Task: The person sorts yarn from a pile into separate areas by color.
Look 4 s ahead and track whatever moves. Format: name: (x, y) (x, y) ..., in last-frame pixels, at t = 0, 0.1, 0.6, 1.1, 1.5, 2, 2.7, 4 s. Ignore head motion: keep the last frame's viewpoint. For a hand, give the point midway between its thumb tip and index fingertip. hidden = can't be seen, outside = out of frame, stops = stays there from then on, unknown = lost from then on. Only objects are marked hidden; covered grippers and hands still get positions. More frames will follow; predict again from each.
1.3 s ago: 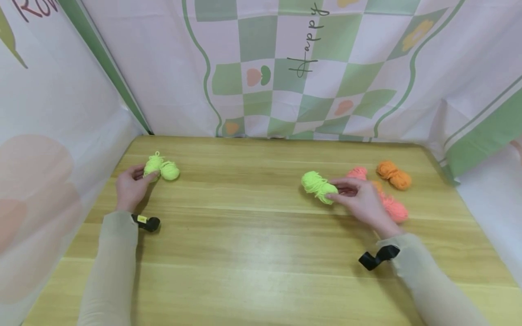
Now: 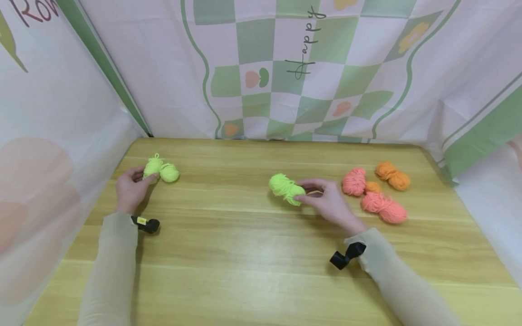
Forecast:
neon green yarn skein: (286, 189) (282, 189) (263, 198) (246, 211) (234, 212) (219, 208) (206, 197) (195, 174)
right hand: (306, 191) (302, 191) (282, 200) (265, 211) (253, 212) (239, 209) (227, 198) (214, 175)

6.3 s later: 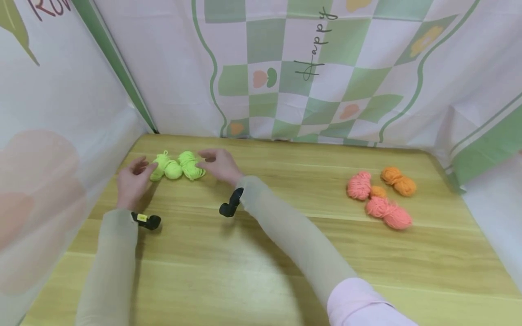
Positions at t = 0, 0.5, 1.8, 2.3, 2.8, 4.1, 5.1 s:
left hand: (162, 158) (167, 154) (214, 164) (234, 171) (253, 181) (296, 187) (325, 199)
right hand: (208, 159) (216, 158) (253, 174) (272, 180) (287, 186) (338, 190) (386, 189)

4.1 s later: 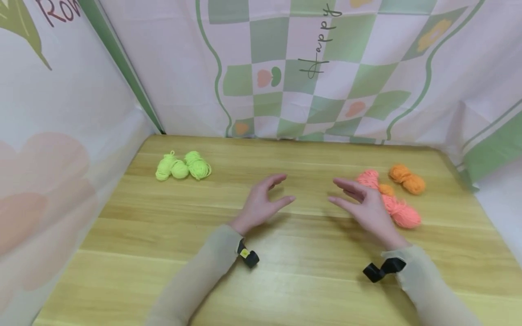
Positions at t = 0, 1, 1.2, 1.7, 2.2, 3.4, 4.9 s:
left hand: (301, 186) (331, 198) (334, 198) (348, 191) (368, 177) (381, 179) (376, 185)
right hand: (344, 189) (394, 187) (402, 189) (410, 197) (409, 201) (409, 206) (412, 208)

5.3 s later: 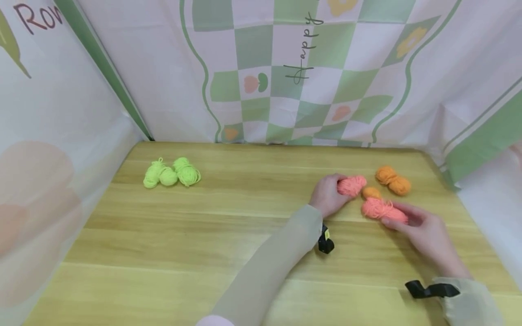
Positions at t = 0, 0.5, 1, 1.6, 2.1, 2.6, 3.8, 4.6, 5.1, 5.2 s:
small coral pink yarn skein: (352, 186) (348, 182) (341, 177) (331, 172) (320, 174) (310, 170) (294, 169) (273, 169) (257, 171) (253, 172)
left hand: (362, 186) (356, 183) (350, 177) (341, 173) (330, 176) (321, 172) (302, 172) (283, 172) (268, 174) (264, 174)

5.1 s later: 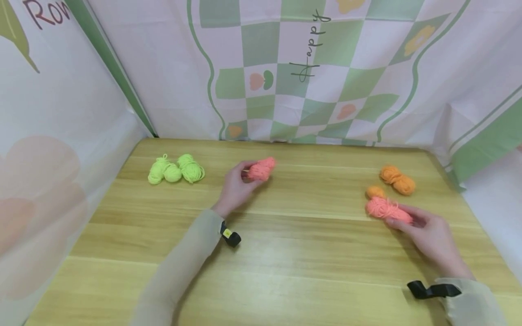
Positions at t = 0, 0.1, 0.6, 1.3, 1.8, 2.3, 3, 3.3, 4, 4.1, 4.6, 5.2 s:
small coral pink yarn skein: (261, 169) (257, 169) (240, 175) (229, 180) (229, 186) stops
long coral pink yarn skein: (388, 210) (388, 210) (389, 211) (388, 211) (389, 211) (388, 211) (386, 203) (379, 197) (355, 184) (350, 183) (324, 187) (299, 192)
left hand: (272, 172) (268, 172) (251, 176) (239, 183) stops
right hand: (404, 213) (404, 213) (404, 213) (404, 214) (404, 213) (403, 212) (403, 204) (395, 198) (368, 185) (363, 183) (337, 186) (312, 192)

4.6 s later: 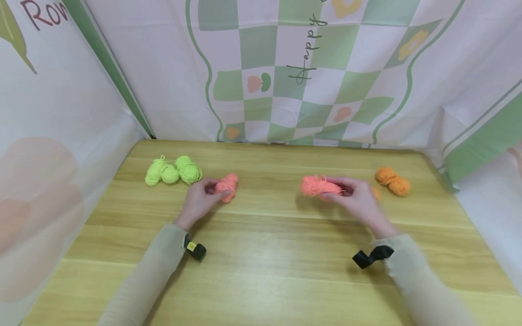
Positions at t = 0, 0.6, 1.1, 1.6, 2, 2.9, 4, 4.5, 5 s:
long coral pink yarn skein: (321, 187) (296, 193) (283, 196) (269, 198) (255, 197) (241, 195) (248, 195) stops
left hand: (236, 187) (235, 187) (236, 187) (236, 187) (236, 187) (236, 186) (244, 171) (262, 173) (283, 181)
right hand: (334, 187) (309, 193) (296, 195) (281, 197) (267, 196) (254, 192) (271, 185) (284, 188) (300, 189)

